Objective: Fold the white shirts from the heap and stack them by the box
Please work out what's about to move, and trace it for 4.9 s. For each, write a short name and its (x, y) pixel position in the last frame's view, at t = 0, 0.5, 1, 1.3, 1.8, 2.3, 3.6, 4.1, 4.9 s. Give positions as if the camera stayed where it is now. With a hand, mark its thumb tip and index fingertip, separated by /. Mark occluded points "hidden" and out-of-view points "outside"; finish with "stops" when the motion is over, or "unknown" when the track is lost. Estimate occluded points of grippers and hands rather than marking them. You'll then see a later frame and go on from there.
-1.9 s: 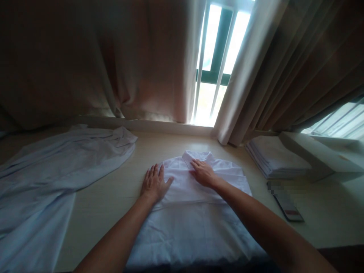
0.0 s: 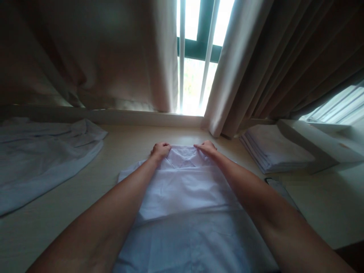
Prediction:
white collared shirt: (189, 218) (192, 216) (192, 216) (193, 215) (192, 215) (192, 215) (182, 226) (184, 231) (183, 228)
left hand: (171, 148)/(171, 147) (176, 148)/(173, 148) (174, 148)/(171, 147) (175, 148)/(172, 147) (174, 148)/(171, 148) (173, 151)/(171, 145) (142, 198)/(138, 179) (162, 212)/(159, 189) (150, 213)/(141, 190)
right hand: (196, 146)/(201, 151) (196, 148)/(196, 144) (196, 147)/(200, 143) (201, 141)/(201, 144) (197, 148)/(203, 144) (201, 148)/(201, 146) (219, 185)/(221, 171) (184, 204)/(189, 182) (228, 204)/(235, 188)

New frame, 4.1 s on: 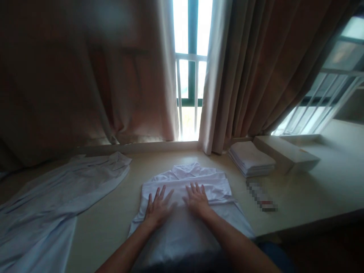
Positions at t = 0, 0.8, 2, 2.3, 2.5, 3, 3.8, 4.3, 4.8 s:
left hand: (173, 204)/(170, 191) (166, 207)/(159, 193) (168, 193)/(162, 183) unknown
right hand: (186, 197)/(189, 185) (217, 197)/(222, 188) (211, 187)/(218, 177) (212, 191)/(219, 179) (212, 192)/(220, 181) (213, 196)/(221, 184) unknown

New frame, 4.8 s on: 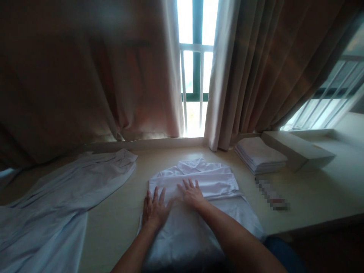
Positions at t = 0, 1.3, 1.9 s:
white collared shirt: (198, 212) (200, 212) (200, 221)
left hand: (172, 200)/(164, 189) (172, 199)/(164, 188) (144, 256)/(134, 250)
right hand: (177, 198)/(179, 184) (226, 187)/(227, 178) (264, 240)/(269, 228)

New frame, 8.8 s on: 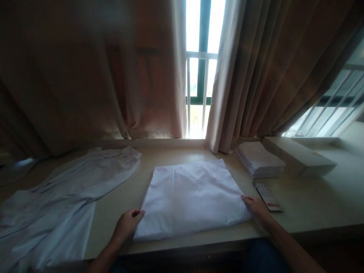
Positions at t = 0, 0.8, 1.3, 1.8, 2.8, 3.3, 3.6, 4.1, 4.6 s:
left hand: (146, 211)/(144, 215) (145, 236)/(142, 238) (143, 235)/(138, 243) (144, 232)/(139, 241) (185, 256)/(182, 230) (163, 261)/(153, 236) (163, 261)/(153, 236) (161, 257)/(153, 237) (147, 211)/(144, 211)
right hand: (242, 197)/(243, 203) (256, 219)/(252, 219) (259, 221)/(256, 221) (255, 221)/(255, 225) (216, 254)/(214, 226) (242, 243)/(248, 221) (241, 243)/(248, 221) (238, 244)/(247, 221) (208, 231)/(210, 211)

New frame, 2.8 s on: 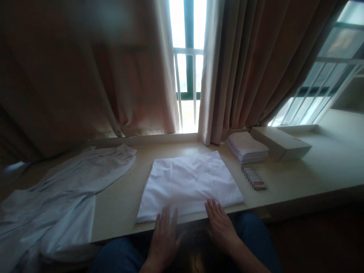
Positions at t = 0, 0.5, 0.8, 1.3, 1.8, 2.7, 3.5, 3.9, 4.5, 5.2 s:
white collared shirt: (189, 184) (190, 185) (189, 184) (189, 185) (188, 184) (180, 186) (181, 186) (179, 183) (184, 185) (182, 185)
left hand: (182, 230)/(178, 210) (163, 236)/(152, 217) (163, 236)/(152, 217) (161, 233)/(152, 219) (145, 197)/(142, 199) (139, 214)/(144, 203) (139, 212)/(145, 203) (144, 191)/(144, 193) (149, 173)/(148, 175) (150, 170)/(148, 171)
right hand: (208, 226)/(206, 204) (230, 216)/(235, 198) (229, 216)/(235, 198) (227, 217)/(234, 199) (200, 207)/(201, 192) (142, 199)/(142, 191) (144, 173)/(148, 166) (152, 173)/(153, 164) (226, 194)/(229, 184) (225, 193)/(229, 184)

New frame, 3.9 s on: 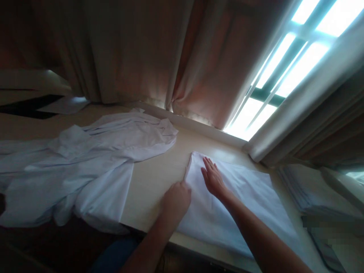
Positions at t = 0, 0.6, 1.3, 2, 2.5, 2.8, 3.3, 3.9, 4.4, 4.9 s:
white collared shirt: (238, 203) (230, 202) (228, 201) (229, 200) (240, 211) (239, 209) (236, 206) (234, 203) (229, 202) (227, 199)
left hand: (189, 188)/(186, 188) (194, 166)/(191, 166) (197, 163)/(192, 161) (194, 171)/(192, 160) (192, 222)/(193, 200) (203, 227)/(192, 196) (202, 229)/(190, 198) (205, 225)/(192, 198) (197, 166)/(191, 162) (199, 163)/(195, 159)
right hand: (204, 170)/(205, 159) (287, 247)/(290, 233) (286, 246)/(290, 233) (286, 246)/(291, 232) (188, 229)/(188, 204) (185, 193)/(186, 178) (184, 168)/(188, 159) (186, 158)/(190, 150) (254, 236)/(255, 217) (253, 238)/(254, 218)

